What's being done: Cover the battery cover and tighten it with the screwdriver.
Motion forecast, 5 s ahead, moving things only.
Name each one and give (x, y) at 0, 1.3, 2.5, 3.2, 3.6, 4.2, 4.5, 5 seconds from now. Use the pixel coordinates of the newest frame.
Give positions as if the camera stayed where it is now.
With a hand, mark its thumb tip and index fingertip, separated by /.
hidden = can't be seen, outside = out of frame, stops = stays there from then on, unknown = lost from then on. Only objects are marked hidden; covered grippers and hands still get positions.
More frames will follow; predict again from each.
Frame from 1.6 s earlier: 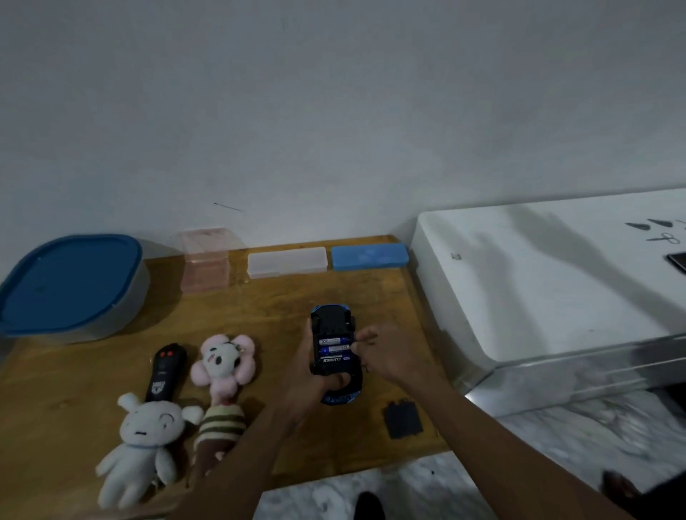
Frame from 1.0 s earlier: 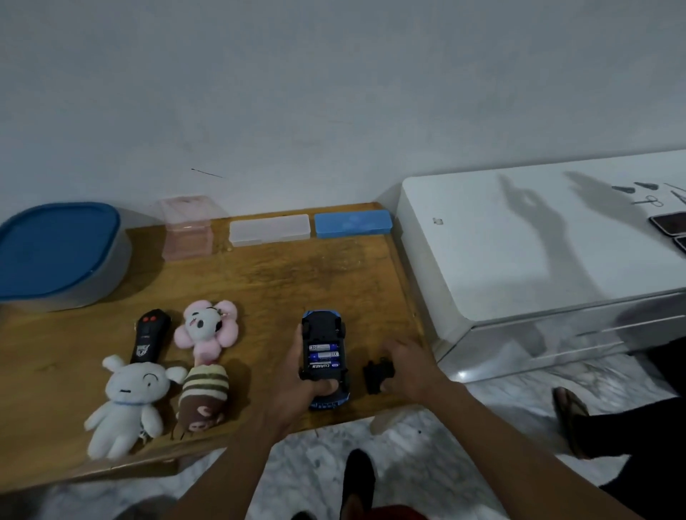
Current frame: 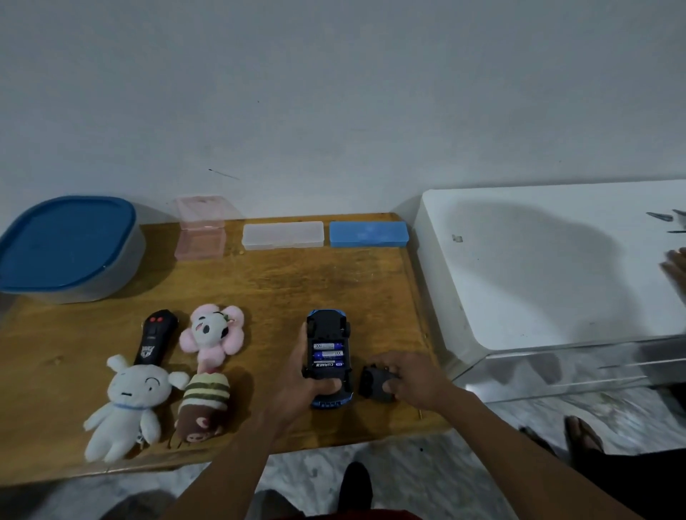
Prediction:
blue toy car: (329, 358) (272, 286) (268, 280) (270, 278) stops
black battery cover: (376, 383) (249, 267) (245, 262) (249, 263) (250, 261) (254, 264) (254, 267) (248, 267)
left hand: (340, 387)/(327, 320) (279, 313)/(258, 252) (276, 307)/(258, 244) stops
right hand: (386, 386)/(367, 360) (286, 267)/(267, 258) (289, 260)/(267, 254) (294, 259)/(269, 253) (294, 258)/(269, 250) (288, 261)/(279, 250) (283, 264)/(278, 249) (271, 260)/(272, 254)

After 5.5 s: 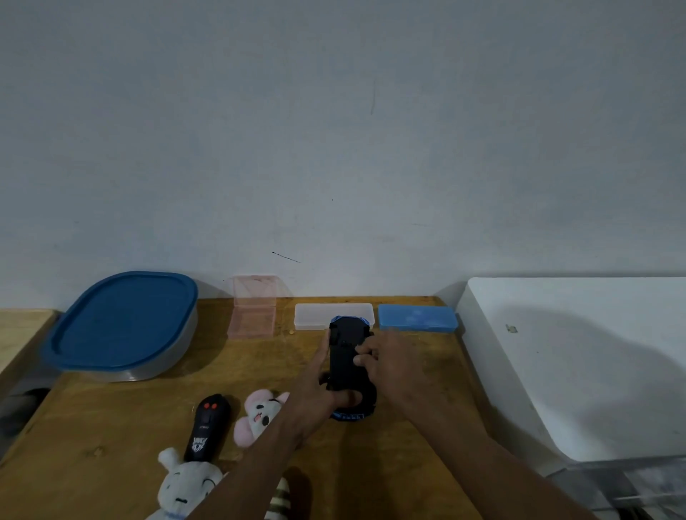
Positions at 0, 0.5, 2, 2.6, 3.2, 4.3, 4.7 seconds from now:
blue toy car: (349, 368) (369, 385) outside outside (445, 492) (371, 403) (376, 405)
black battery cover: (348, 361) (367, 379) outside (460, 512) (443, 484) (371, 396) (375, 398)
small black screwdriver: (490, 498) (490, 498) (490, 498) (490, 487) (472, 445) (399, 359) (401, 359)
left hand: (360, 401)/(332, 327) (377, 421)/(351, 342) outside/(418, 480) outside/(427, 467) (452, 510)/(409, 442) (371, 415)/(346, 355) (373, 417)/(348, 356)
right hand: (355, 352)/(356, 344) (377, 371)/(392, 373) outside (511, 500)/(514, 518) (478, 445)/(479, 432) (404, 358)/(415, 356) (404, 358)/(413, 359)

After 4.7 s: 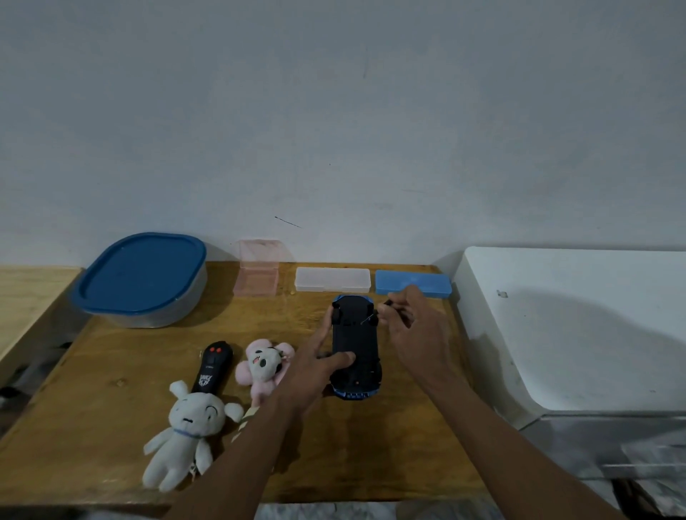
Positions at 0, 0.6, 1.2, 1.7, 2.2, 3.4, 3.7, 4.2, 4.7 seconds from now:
blue toy car: (356, 347) (357, 356) (362, 357) (370, 366) (381, 376) (383, 380) (383, 379) (389, 382) (403, 406)
black battery cover: (356, 341) (358, 350) (363, 350) (371, 359) (382, 369) (384, 372) (383, 371) (391, 375) (403, 400)
small black screwdriver: (382, 308) (379, 314) (380, 310) (381, 307) (391, 314) (399, 322) (399, 321) (397, 322) (452, 369)
left hand: (353, 356)/(333, 305) (354, 365)/(335, 312) (360, 366)/(336, 312) (367, 378)/(342, 321) (381, 390)/(352, 329) (385, 393)/(358, 333) (382, 389)/(360, 334) (389, 395)/(369, 336) (403, 418)/(381, 360)
right hand: (381, 304)/(389, 304) (366, 308)/(361, 306) (373, 302)/(365, 285) (376, 308)/(371, 291) (387, 318)/(388, 310) (391, 324)/(400, 322) (393, 321)/(403, 323) (388, 322)/(400, 324) (444, 351)/(452, 346)

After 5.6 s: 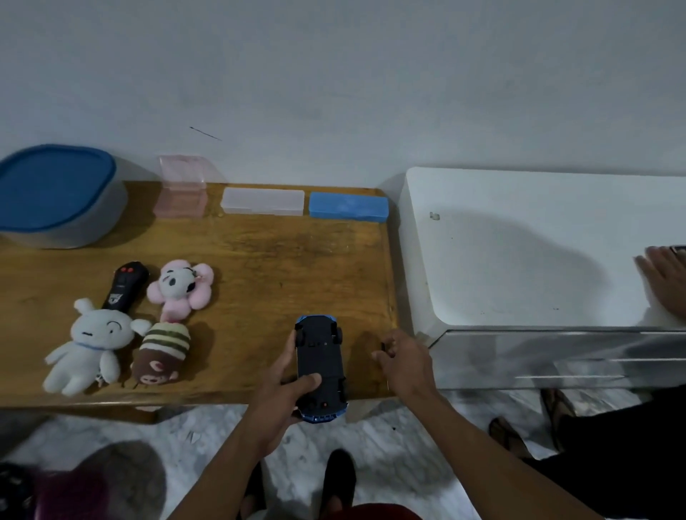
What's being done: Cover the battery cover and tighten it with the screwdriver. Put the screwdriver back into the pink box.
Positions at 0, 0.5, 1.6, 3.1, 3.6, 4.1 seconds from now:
blue toy car: (319, 368) (319, 367) (301, 351) (305, 337) (305, 337) hidden
small black screwdriver: (384, 348) (385, 346) (386, 341) (293, 264) (204, 202) (181, 192)
left hand: (320, 378)/(299, 329) (321, 379)/(291, 331) (329, 337)/(310, 341) (214, 269)/(200, 235) (152, 201)/(148, 175) (158, 204)/(158, 180)
right hand: (375, 350)/(381, 338) (378, 347)/(382, 337) (377, 339)/(382, 332) (289, 261)/(286, 271) (192, 202)/(188, 194) (176, 190)/(166, 180)

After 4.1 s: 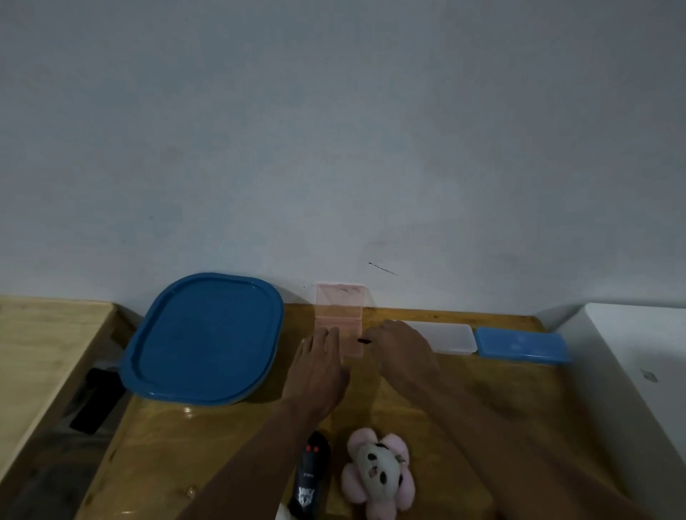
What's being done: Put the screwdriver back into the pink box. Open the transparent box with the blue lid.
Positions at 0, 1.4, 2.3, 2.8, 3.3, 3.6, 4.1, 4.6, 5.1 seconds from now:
small black screwdriver: (364, 341) (329, 346) (329, 346) (329, 346) (329, 346) (329, 346) hidden hidden hidden
left hand: (345, 360)/(338, 326) (326, 352)/(314, 326) (327, 343)/(329, 337) (322, 342)/(325, 335) (322, 343)/(324, 340) (325, 357)/(320, 348) (331, 417)/(321, 393) (236, 499)/(218, 456) (103, 382)/(101, 356)
right hand: (372, 347)/(356, 332) (361, 310)/(363, 294) (354, 336)/(353, 339) (361, 346)/(357, 339) (362, 350)/(359, 348) (363, 355)/(363, 351) (384, 421)/(386, 404) (312, 488)/(318, 465) (212, 367)/(232, 364)

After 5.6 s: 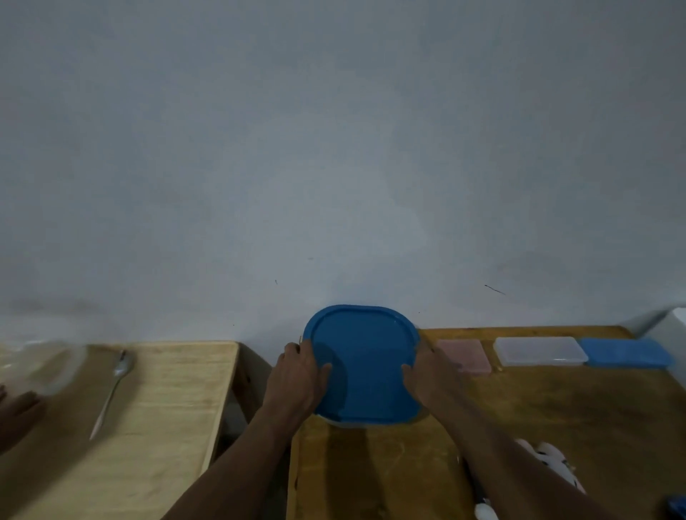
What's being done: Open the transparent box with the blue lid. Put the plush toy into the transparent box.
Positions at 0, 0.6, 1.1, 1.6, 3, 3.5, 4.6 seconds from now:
blue container lid: (362, 363) (363, 362) (360, 355) (368, 411) outside outside outside
left hand: (330, 358)/(312, 342) (332, 356)/(309, 333) (324, 361)/(299, 332) (323, 445)/(295, 370) outside outside/(308, 506) (507, 478)/(485, 442)
right hand: (405, 359)/(415, 348) (406, 360)/(416, 340) (415, 346)/(418, 325) (433, 426)/(443, 375) outside outside/(458, 507) (535, 478)/(522, 440)

